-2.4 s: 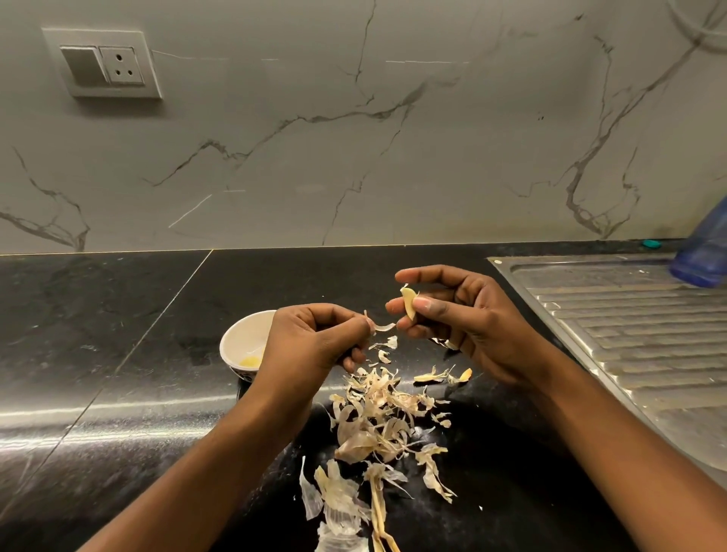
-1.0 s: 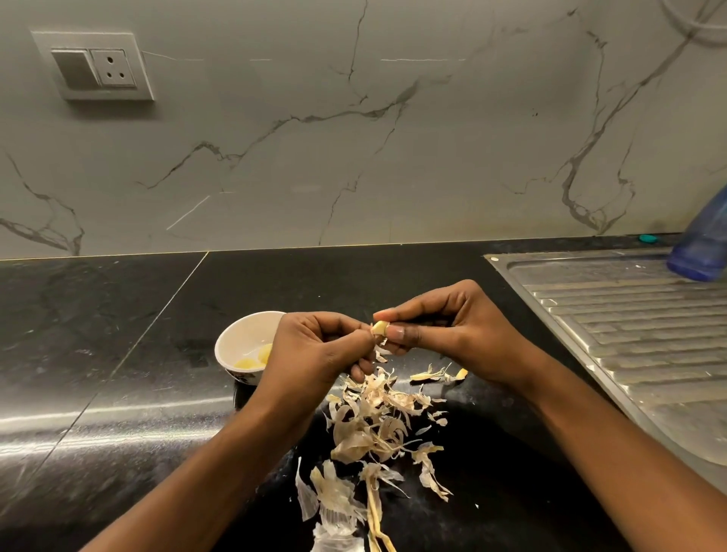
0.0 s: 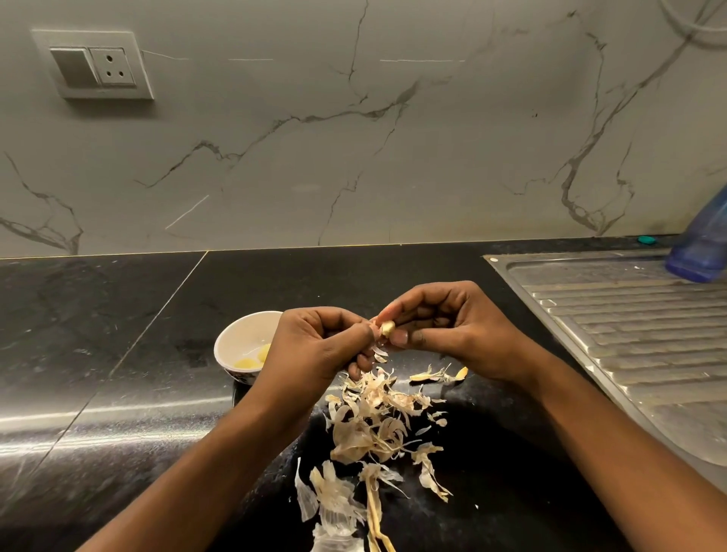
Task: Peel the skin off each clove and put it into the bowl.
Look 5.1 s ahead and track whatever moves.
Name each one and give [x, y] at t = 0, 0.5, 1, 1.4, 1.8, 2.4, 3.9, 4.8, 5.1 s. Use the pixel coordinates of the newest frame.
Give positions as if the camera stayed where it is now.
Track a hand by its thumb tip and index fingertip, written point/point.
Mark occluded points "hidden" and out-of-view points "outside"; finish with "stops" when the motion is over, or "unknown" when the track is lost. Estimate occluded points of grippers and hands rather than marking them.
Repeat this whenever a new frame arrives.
small garlic clove: [387, 329] [395, 317] [387, 326] [390, 325] [405, 304] [425, 282] hidden hidden hidden
curved garlic clove: hidden hidden hidden hidden hidden [443, 336] [449, 337] [414, 332] [401, 334]
left hand: [366, 333]/[376, 342] [361, 323]/[373, 333] [371, 330]/[376, 330] [364, 331]/[372, 335] [353, 321]/[364, 326] [376, 336]/[381, 342] [364, 337]/[373, 370] [377, 343]/[389, 343] [367, 348]/[387, 343]
right hand: [400, 340]/[385, 315] [399, 327]/[388, 308] [396, 335]/[382, 316] [394, 341]/[380, 319] [409, 311]/[389, 297] [429, 290]/[410, 270] [461, 329]/[452, 322] [426, 333]/[417, 327] [412, 336]/[402, 330]

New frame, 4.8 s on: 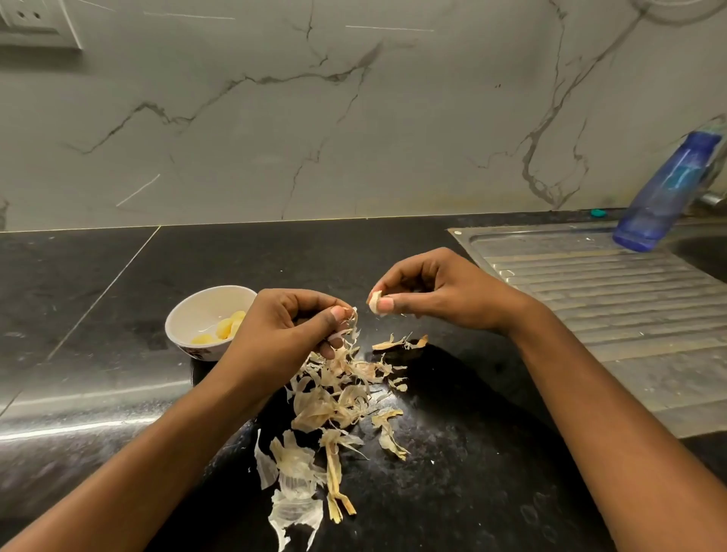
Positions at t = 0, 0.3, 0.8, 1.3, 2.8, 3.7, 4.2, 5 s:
curved garlic clove: [375, 302] [362, 304] [358, 306] [351, 304] [329, 300] [359, 272] [347, 284] [339, 298]
left hand: [337, 313]/[350, 313] [328, 318]/[347, 313] [345, 317]/[344, 311] [337, 311]/[342, 306] [322, 300]/[326, 299] [317, 292]/[330, 300] [333, 303]/[330, 304] [328, 306]/[335, 305]
right hand: [387, 302]/[378, 297] [372, 305]/[363, 300] [369, 311]/[358, 297] [363, 308]/[357, 294] [340, 307]/[332, 288] [369, 275]/[353, 249] [365, 288]/[348, 273] [355, 309]/[344, 284]

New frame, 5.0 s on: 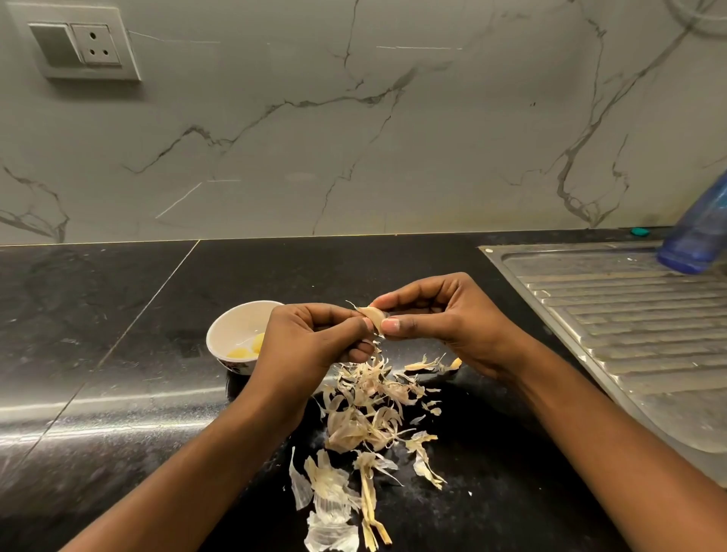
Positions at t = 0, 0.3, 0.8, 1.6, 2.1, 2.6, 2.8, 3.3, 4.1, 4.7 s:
curved garlic clove: [374, 318] [375, 317] [373, 319] [392, 308] [379, 318] [378, 311] [382, 300] [388, 287] [415, 265] [390, 310]
right hand: [390, 329]/[379, 304] [392, 329]/[380, 305] [392, 327]/[373, 305] [407, 309]/[394, 299] [393, 321]/[384, 309] [392, 309]/[383, 300] [397, 298]/[380, 288] [403, 285]/[383, 275] [427, 264]/[409, 262] [398, 306]/[386, 299]

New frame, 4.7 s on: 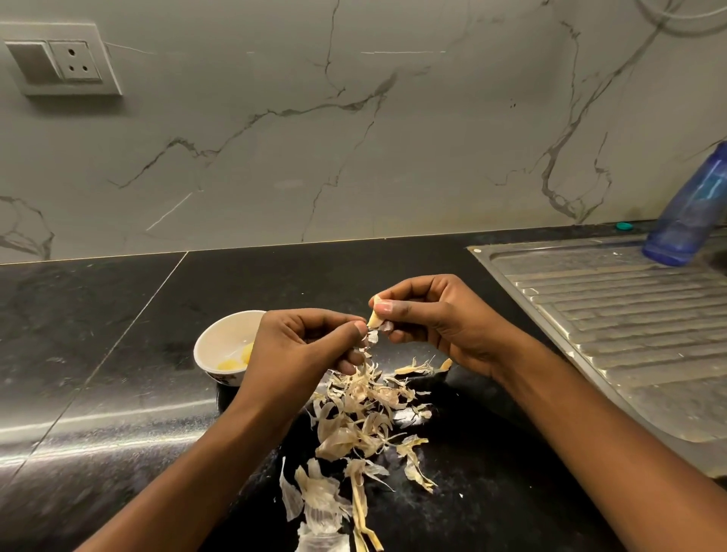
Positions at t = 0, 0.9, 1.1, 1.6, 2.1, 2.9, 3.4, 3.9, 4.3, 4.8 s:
curved garlic clove: [376, 315] [371, 316] [371, 321] [365, 319] [378, 314] [371, 315] [360, 324] [359, 316] [356, 317] [365, 303]
left hand: [357, 329]/[363, 326] [352, 333]/[364, 337] [357, 338]/[365, 343] [355, 332]/[360, 338] [334, 317]/[339, 319] [354, 329]/[361, 334] [358, 338]/[362, 343] [348, 324]/[351, 325] [351, 324]/[351, 307] [353, 319]/[361, 326]
right hand: [384, 311]/[373, 304] [383, 313]/[367, 301] [379, 319]/[367, 305] [374, 320]/[361, 305] [385, 322]/[366, 304] [386, 317]/[370, 300] [373, 326]/[363, 309] [371, 325]/[360, 300] [370, 337]/[359, 302] [376, 315]/[365, 291]

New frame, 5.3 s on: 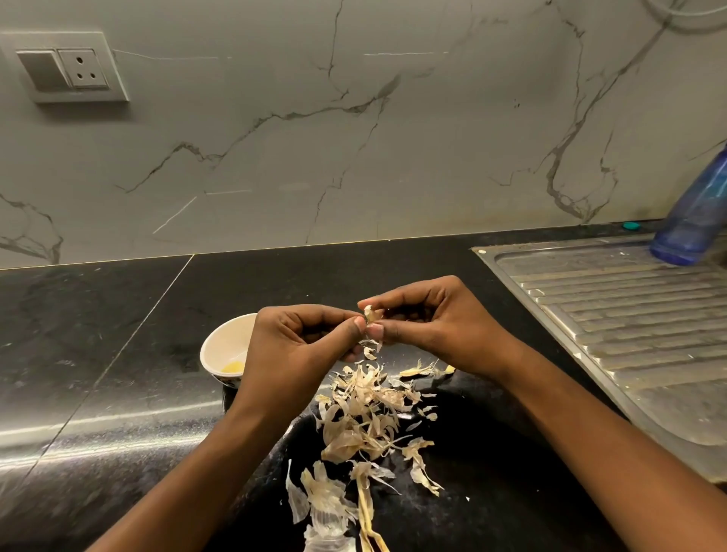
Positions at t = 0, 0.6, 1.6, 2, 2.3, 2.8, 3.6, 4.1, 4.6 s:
curved garlic clove: [370, 316] [358, 332] [362, 321] [381, 308] [378, 308] [376, 320] [369, 331] [389, 326] [386, 311]
left hand: [359, 326]/[362, 319] [354, 334]/[359, 335] [355, 326]/[356, 319] [343, 318]/[346, 318] [350, 326]/[351, 321] [363, 333]/[368, 331] [358, 344]/[365, 349] [342, 333]/[350, 339] [353, 343]/[365, 337]
right hand: [378, 331]/[366, 302] [367, 343]/[357, 325] [373, 336]/[360, 310] [389, 310]/[371, 287] [389, 307]/[372, 295] [384, 316]/[372, 310] [375, 326]/[365, 314] [390, 317]/[369, 313] [398, 322]/[379, 300]

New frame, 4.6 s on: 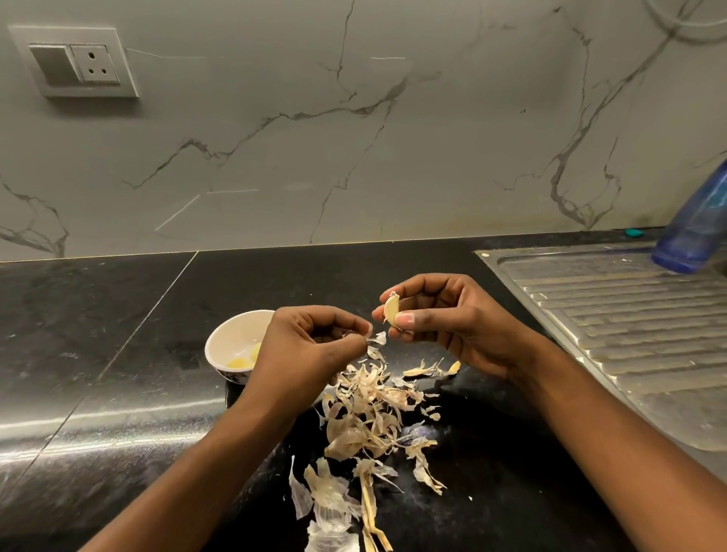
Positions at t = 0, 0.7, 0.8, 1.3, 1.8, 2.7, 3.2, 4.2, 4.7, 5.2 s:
curved garlic clove: [392, 310] [381, 328] [378, 331] [376, 340] [390, 322] [377, 339] [388, 321] [370, 331] [374, 333] [384, 313]
left hand: [358, 341]/[371, 335] [375, 334]/[375, 331] [372, 335]/[375, 333] [374, 337]/[372, 338] [357, 333]/[361, 336] [361, 337]/[371, 342] [372, 341]/[376, 337] [355, 332]/[366, 342] [359, 335]/[367, 343] [352, 331]/[364, 338]
right hand: [404, 321]/[385, 299] [393, 334]/[378, 322] [390, 336]/[376, 325] [386, 339]/[371, 330] [397, 318]/[383, 304] [391, 339]/[378, 332] [396, 304]/[375, 315] [383, 333]/[367, 323] [378, 342]/[369, 331] [391, 301]/[368, 319]

